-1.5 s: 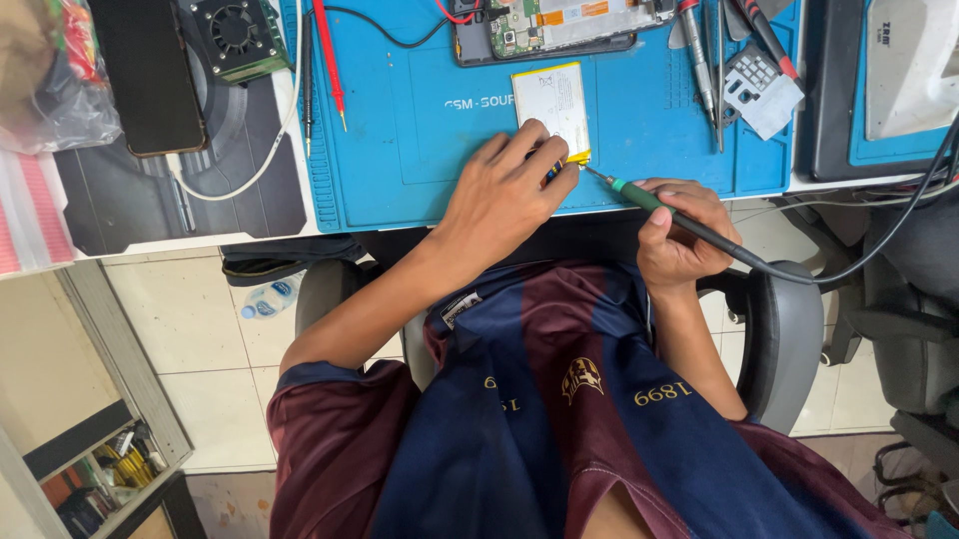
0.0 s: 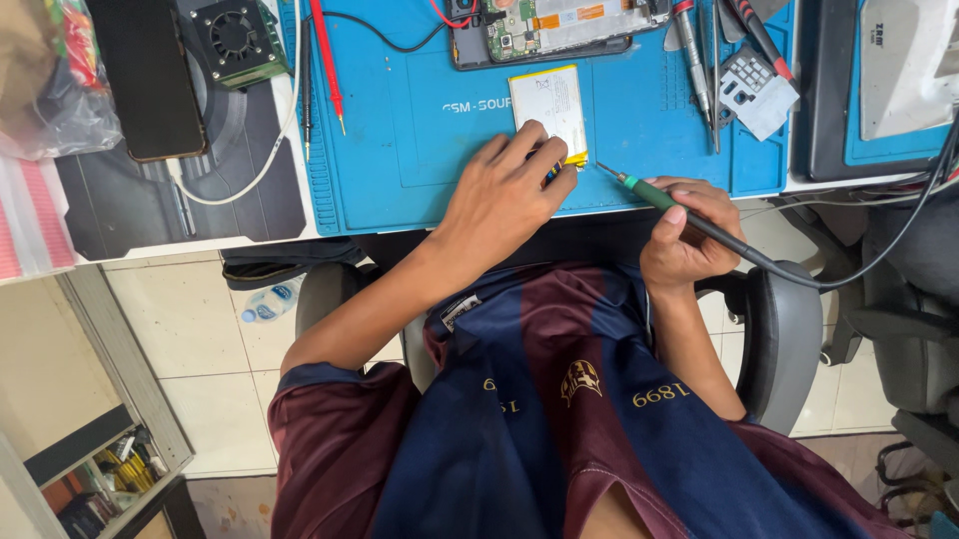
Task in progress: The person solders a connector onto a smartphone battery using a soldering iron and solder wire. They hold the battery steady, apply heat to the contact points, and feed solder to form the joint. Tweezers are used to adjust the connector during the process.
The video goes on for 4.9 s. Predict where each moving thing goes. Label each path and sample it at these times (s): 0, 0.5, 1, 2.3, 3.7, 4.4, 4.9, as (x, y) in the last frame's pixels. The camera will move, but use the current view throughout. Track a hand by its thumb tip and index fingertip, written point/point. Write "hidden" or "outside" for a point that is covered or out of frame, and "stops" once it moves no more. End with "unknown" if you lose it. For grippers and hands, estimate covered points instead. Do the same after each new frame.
green and black soldering iron: (683, 211) (683, 212) (682, 213) (660, 220) (666, 221) (654, 239) (657, 239)
left hand: (548, 192)/(562, 173) (547, 193)/(561, 172) (541, 192)/(557, 170) (542, 191)/(553, 175) (542, 189)/(547, 172) (573, 173)/(575, 144) (580, 165)/(576, 140)
right hand: (672, 201)/(683, 193) (671, 201)/(683, 193) (672, 202)/(681, 195) (647, 207)/(655, 200) (654, 211)/(668, 201) (637, 231)/(650, 216) (640, 231)/(652, 218)

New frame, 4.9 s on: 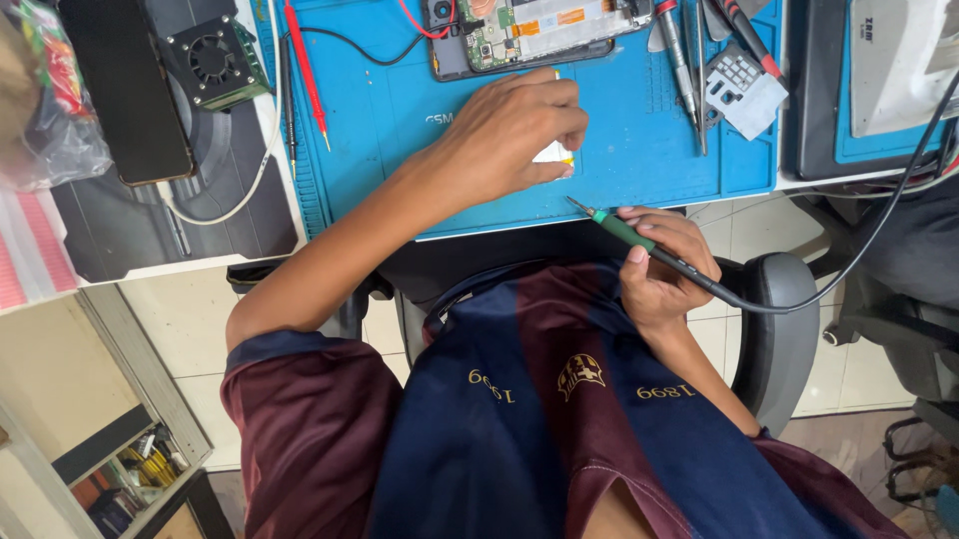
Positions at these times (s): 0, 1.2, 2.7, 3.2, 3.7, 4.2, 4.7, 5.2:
right hand: (630, 240)/(642, 225) (626, 227)/(638, 216) stops

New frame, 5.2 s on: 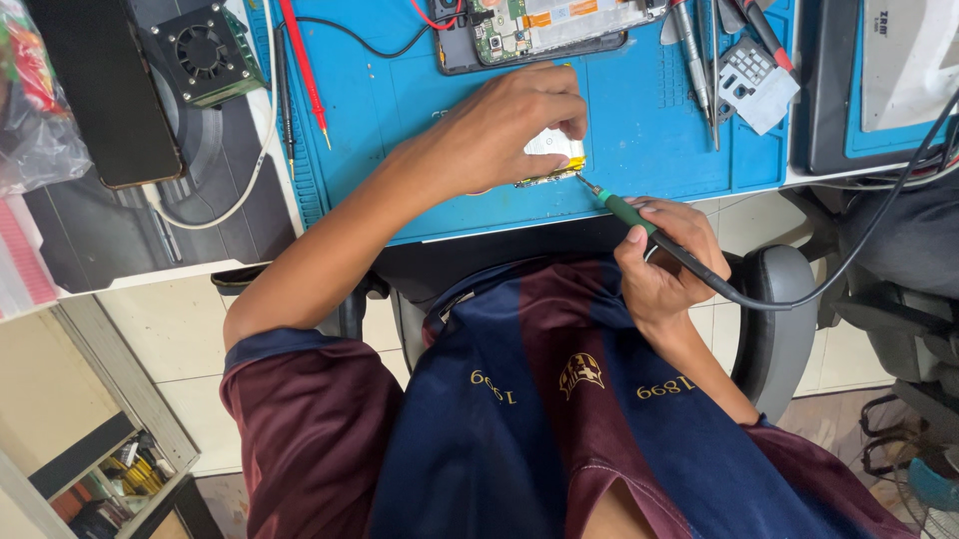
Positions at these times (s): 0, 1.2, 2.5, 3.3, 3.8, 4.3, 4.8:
blue-labelled solder wire spool: (477, 186) hidden (527, 207) stops
left hand: (561, 166)/(565, 139) (570, 145)/(568, 132) (529, 241)/(552, 181) (534, 234)/(557, 182) stops

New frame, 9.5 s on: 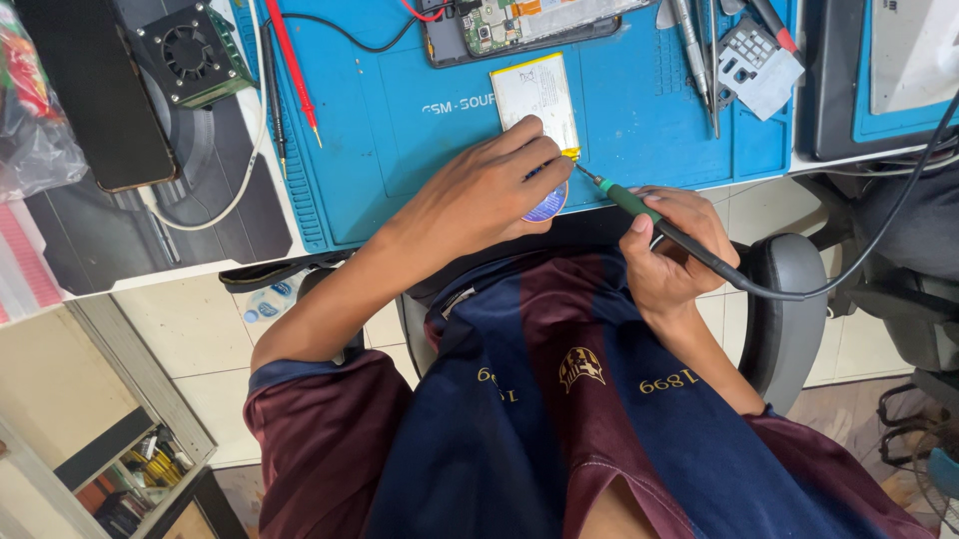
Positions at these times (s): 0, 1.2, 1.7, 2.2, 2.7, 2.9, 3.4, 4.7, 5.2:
green and black soldering iron: (655, 220) (660, 222) (724, 205) (724, 202) (694, 209) (667, 218) (661, 217) hidden hidden
blue-labelled solder wire spool: (542, 198) (544, 197) (543, 199) (538, 195) (536, 187) (536, 187) (535, 188) (446, 143) (440, 141)
left hand: (545, 227)/(566, 170) (545, 228)/(568, 167) (545, 229)/(569, 168) (541, 227)/(559, 173) (546, 210)/(565, 161) (548, 211)/(566, 160) (547, 213)/(565, 160) (460, 162)/(458, 103) (458, 159)/(452, 100)
right hand: (638, 208)/(654, 199) (644, 210)/(658, 199) (723, 201)/(728, 184) (730, 200)/(728, 180) (688, 205)/(696, 191) (649, 211)/(664, 198) (644, 205)/(660, 197) outside unknown

